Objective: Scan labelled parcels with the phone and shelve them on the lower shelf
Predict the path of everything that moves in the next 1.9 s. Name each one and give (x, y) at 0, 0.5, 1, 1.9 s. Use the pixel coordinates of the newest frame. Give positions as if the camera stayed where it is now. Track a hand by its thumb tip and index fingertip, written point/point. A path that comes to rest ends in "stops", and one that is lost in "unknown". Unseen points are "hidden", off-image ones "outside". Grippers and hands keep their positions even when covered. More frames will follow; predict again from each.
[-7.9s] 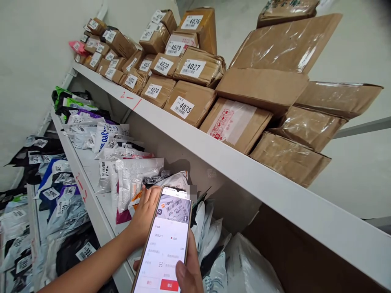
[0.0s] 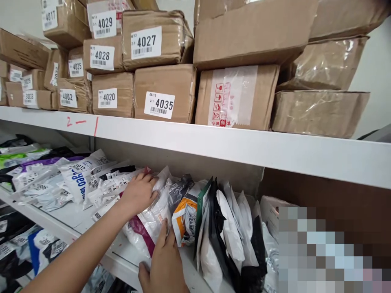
orange and white parcel: (186, 216) (186, 216) (186, 216) (182, 241)
glossy white padded parcel: (155, 210) (153, 201) (144, 208) (144, 208)
green flat mailer: (202, 208) (202, 208) (202, 194) (198, 205)
left hand: (156, 188)/(155, 180) (151, 186)/(152, 176) (201, 206)/(201, 190) (181, 209)/(192, 199)
right hand: (148, 269)/(164, 219) (132, 270)/(157, 210) (142, 280)/(142, 251) (197, 247)/(193, 231)

